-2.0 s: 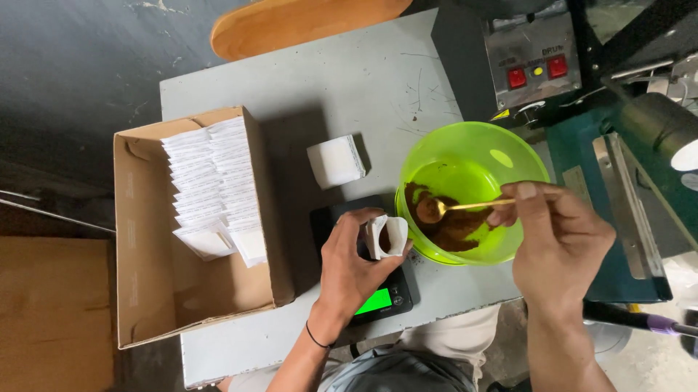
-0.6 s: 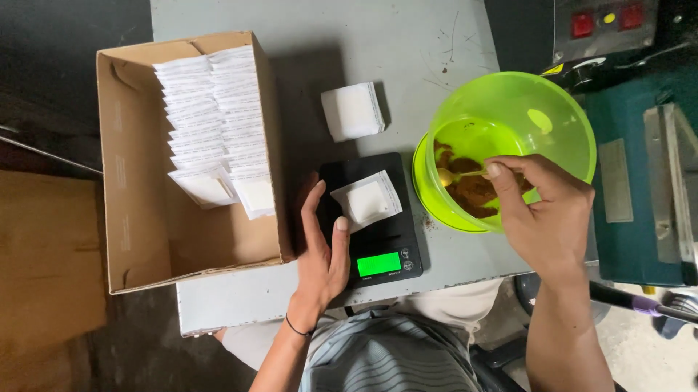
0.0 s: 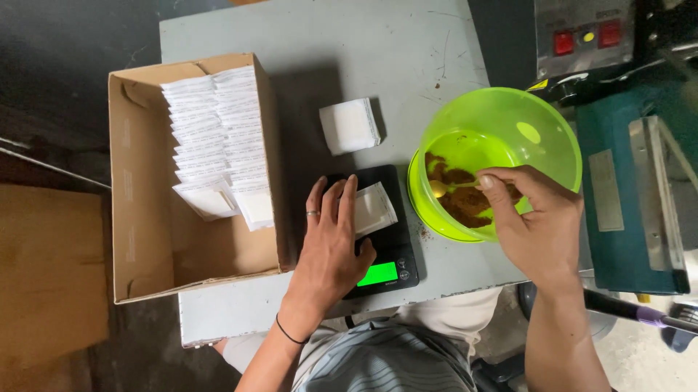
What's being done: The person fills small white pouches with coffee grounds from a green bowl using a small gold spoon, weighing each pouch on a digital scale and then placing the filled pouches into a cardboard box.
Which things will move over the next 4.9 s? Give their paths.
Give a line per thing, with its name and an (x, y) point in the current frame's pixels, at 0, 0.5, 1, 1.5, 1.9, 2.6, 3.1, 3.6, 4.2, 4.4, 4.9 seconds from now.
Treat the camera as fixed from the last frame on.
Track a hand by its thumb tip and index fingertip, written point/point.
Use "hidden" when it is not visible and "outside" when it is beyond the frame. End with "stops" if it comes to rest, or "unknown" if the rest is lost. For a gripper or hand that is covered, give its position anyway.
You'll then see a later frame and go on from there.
small gold spoon: (462, 185) (488, 171) (441, 212) (449, 193) (489, 169) (463, 185) (461, 187) (467, 185) (498, 169) (492, 181) (453, 189)
white paper pouch: (371, 210) (376, 207) (406, 208) (398, 204) (376, 203) (366, 205) (366, 205) (373, 205) (392, 200) (402, 200) (392, 205)
left hand: (365, 239)/(352, 180) (367, 233)/(365, 180) (407, 225)/(396, 185) (401, 225)/(389, 182) (381, 224)/(367, 183) (337, 242)/(317, 199) (372, 239)/(334, 191) (363, 229)/(349, 171) (400, 220)/(378, 175) (410, 222)/(390, 178) (398, 229)/(381, 186)
right hand: (485, 184)/(486, 174) (525, 173)/(521, 165) (453, 223)/(448, 218) (482, 184)/(478, 179) (539, 159)/(531, 158) (476, 189)/(474, 177) (474, 190)/(474, 177) (483, 180)/(480, 183) (537, 161)/(532, 156) (548, 173)/(539, 171) (495, 177)/(488, 173)

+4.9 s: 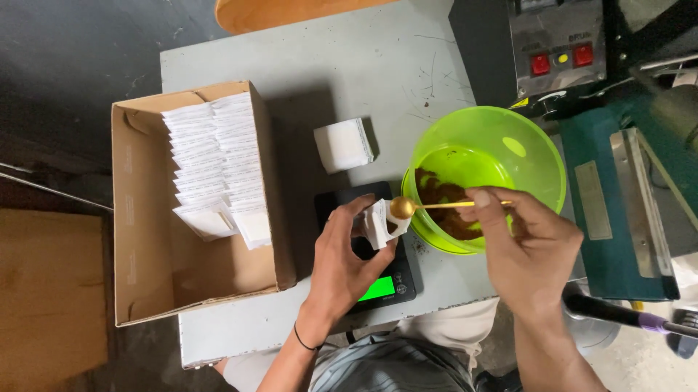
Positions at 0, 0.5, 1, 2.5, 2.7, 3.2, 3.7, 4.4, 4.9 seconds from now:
small gold spoon: (442, 206) (465, 188) (449, 202) (435, 224) (411, 227) (439, 205) (479, 183) (413, 225) (473, 183)
white paper pouch: (385, 222) (362, 225) (355, 227) (376, 225) (385, 227) (372, 223) (376, 233) (384, 233) (367, 225)
left hand: (392, 245)/(374, 204) (370, 246)/(353, 207) (325, 250)/(305, 215) (378, 243)/(363, 205) (384, 241)/(368, 208) (376, 245)/(356, 208) (377, 251)/(359, 217) (380, 251)/(366, 216) (371, 248)/(355, 212)
right hand: (480, 194)/(474, 190) (494, 176)/(494, 172) (461, 203)/(464, 188) (467, 232)/(468, 221) (424, 227)/(423, 228) (473, 189)/(470, 186) (495, 188)/(490, 183) (431, 216)/(425, 218) (512, 174)/(505, 173)

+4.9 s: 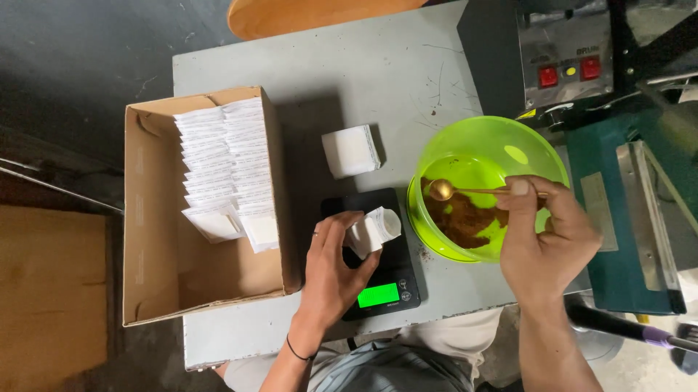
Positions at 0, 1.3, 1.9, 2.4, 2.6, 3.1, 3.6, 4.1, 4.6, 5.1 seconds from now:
small gold spoon: (480, 192) (450, 197) (467, 229) stops
white paper pouch: (373, 231) (368, 231) (375, 231) (366, 232) (368, 240) (363, 233) (361, 248) (239, 267) (236, 250) (222, 219)
left hand: (376, 253)/(362, 217) (366, 252)/(339, 211) (370, 253)/(359, 205) (385, 257)/(334, 212) (391, 259)/(347, 215) (373, 263)/(359, 242) (351, 275)/(362, 264) (230, 295)/(220, 253) (232, 262)/(227, 261) (266, 256)/(238, 253)
right hand: (519, 183)/(513, 182) (465, 197)/(467, 185) (482, 228)/(488, 235) (376, 267)/(403, 205) (372, 237)/(372, 229) (364, 219)/(368, 215) (366, 231)/(371, 234) (244, 249)/(248, 245) (249, 243)/(260, 251) (263, 237)/(258, 226)

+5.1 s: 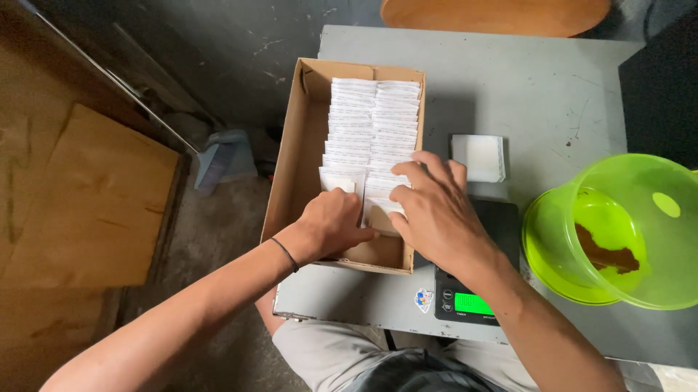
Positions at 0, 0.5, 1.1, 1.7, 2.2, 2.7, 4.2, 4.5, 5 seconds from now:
white paper pouch: (344, 187) (345, 183) (347, 181) (351, 180) (387, 184) (454, 192) stops
white paper pouch: (477, 158) (477, 158) (477, 158) (477, 158) (477, 158) (477, 158) (477, 159) (483, 160) (490, 190)
left hand: (378, 233)/(346, 223) (381, 232)/(347, 214) (379, 223)/(351, 213) (388, 226)/(351, 216) (422, 170)/(398, 183) (473, 156)/(471, 155) (441, 161)/(447, 160) (461, 151)/(458, 152) (469, 176)/(468, 167)
right hand: (397, 215)/(396, 202) (398, 235)/(427, 172) (399, 233)/(426, 174) (401, 229)/(431, 179) (462, 201)/(463, 222) (495, 182)/(501, 172) (484, 189)/(489, 164) (486, 183)/(507, 152) (513, 205)/(499, 220)

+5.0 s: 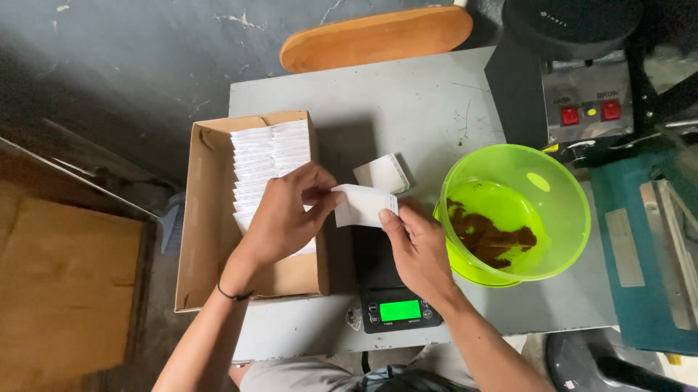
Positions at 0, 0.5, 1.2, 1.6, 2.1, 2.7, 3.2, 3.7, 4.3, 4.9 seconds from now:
white paper pouch: (364, 206) (393, 225) (383, 245) (387, 249) (381, 241) (384, 241) (395, 236) (403, 261) (412, 262) (411, 258)
left hand: (335, 199)/(334, 190) (397, 253)/(384, 248) (387, 249)/(389, 255) (388, 255)/(389, 254) (391, 253)/(387, 262) (385, 253)/(383, 260) (405, 271)/(392, 265) (398, 262)/(402, 229) (402, 271)/(413, 235) (433, 273)/(423, 235)
right hand: (386, 215)/(384, 230) (393, 234)/(399, 239) (403, 256)/(392, 240) (409, 260)/(400, 246) (402, 268)/(393, 245) (407, 255)/(404, 255) (408, 262)/(396, 239) (418, 266)/(419, 270) (399, 287)/(419, 266) (507, 228)/(502, 209)

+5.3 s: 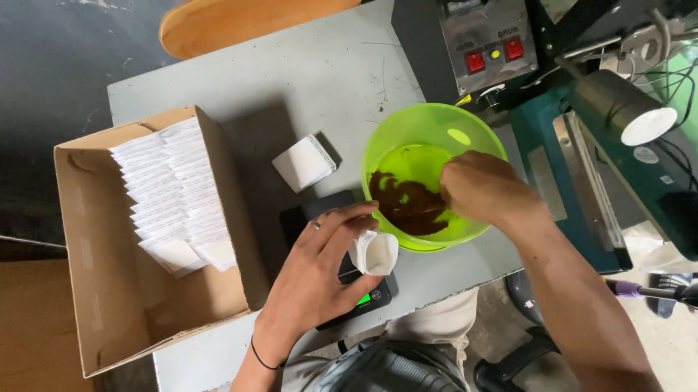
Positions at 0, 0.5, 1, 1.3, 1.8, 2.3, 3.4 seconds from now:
small gold spoon: (430, 212) (430, 212) (408, 187) (406, 181) (439, 199) (424, 180) (399, 176)
white paper pouch: (375, 253) (388, 249) (395, 268) (397, 270) (400, 257) (396, 236) (370, 197)
left hand: (384, 268)/(375, 227) (392, 265)/(390, 225) (393, 282)/(389, 242) (395, 280)/(389, 244) (404, 273)/(391, 234) (409, 255)/(390, 211) (389, 211)/(361, 175)
right hand: (452, 199)/(453, 209) (449, 209)/(446, 203) (413, 184)/(413, 185) (408, 169)/(402, 163) (445, 187)/(439, 187) (440, 166)/(432, 164) (421, 167)/(411, 163)

